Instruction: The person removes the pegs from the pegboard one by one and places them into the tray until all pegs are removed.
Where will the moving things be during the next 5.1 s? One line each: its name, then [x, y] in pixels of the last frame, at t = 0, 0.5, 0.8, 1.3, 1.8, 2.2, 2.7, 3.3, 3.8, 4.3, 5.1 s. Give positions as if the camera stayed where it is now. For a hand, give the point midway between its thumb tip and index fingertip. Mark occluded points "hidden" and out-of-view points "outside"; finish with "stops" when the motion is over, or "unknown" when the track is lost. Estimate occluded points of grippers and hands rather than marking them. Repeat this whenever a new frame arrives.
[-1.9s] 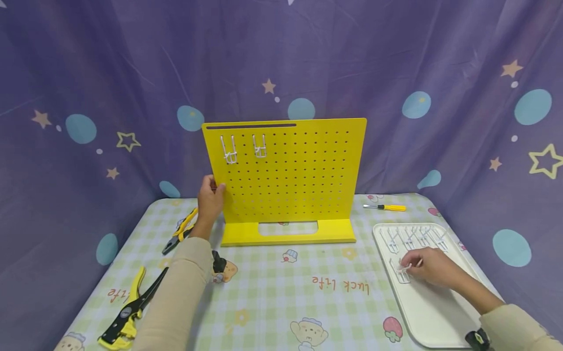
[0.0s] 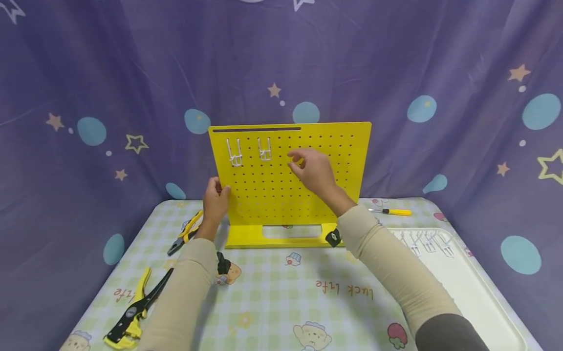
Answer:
white double-prong peg hook: [265, 150] [265, 150] [264, 150] [264, 150] [263, 150] [263, 149] [272, 153] [310, 177] [360, 208] [409, 231] [429, 270]
right hand: [282, 159] [259, 151] [256, 153] [256, 153] [256, 152] [255, 150] [265, 154] [304, 180] [355, 209] [401, 228] [421, 269]

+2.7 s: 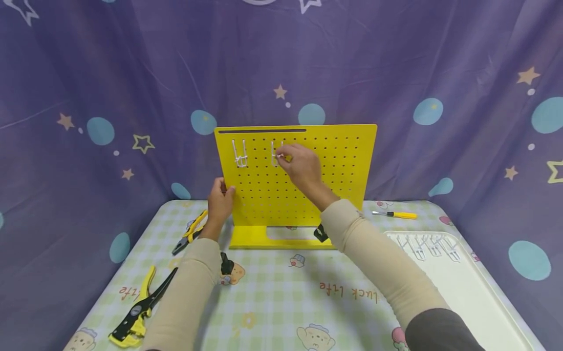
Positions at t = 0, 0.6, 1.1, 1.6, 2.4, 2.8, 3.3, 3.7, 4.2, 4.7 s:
white double-prong peg hook: [277, 154] [315, 179] [366, 210] [415, 234] [435, 274] [431, 277] stops
right hand: [270, 155] [309, 181] [360, 211] [406, 231] [426, 272] [423, 277] [423, 277] [428, 263] [408, 221] [352, 194]

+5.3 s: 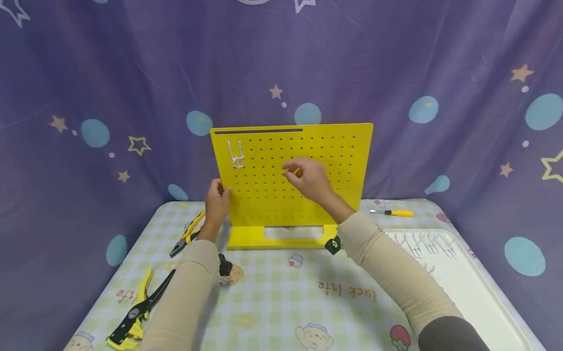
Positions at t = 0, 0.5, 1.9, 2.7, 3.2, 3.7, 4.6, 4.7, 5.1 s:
white looped peg hook: [237, 156] [237, 156] [236, 157] [236, 156] [234, 156] [243, 157] [303, 169] [311, 173] [347, 186]
right hand: [278, 171] [249, 161] [229, 158] [228, 157] [228, 156] [234, 157] [294, 171] [303, 175] [340, 188]

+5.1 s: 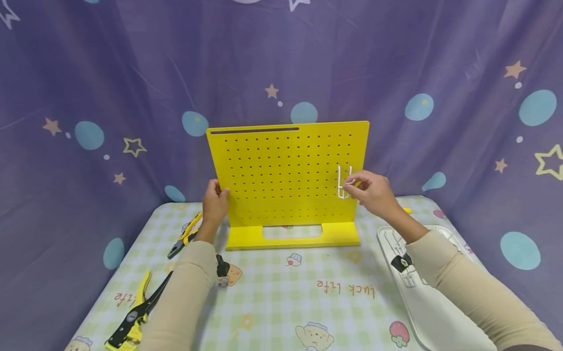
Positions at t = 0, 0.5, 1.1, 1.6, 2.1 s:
white looped peg hook: [344, 184] [387, 204] [428, 228] [447, 255] hidden
right hand: [337, 186] [381, 207] [423, 230] [439, 256] unknown

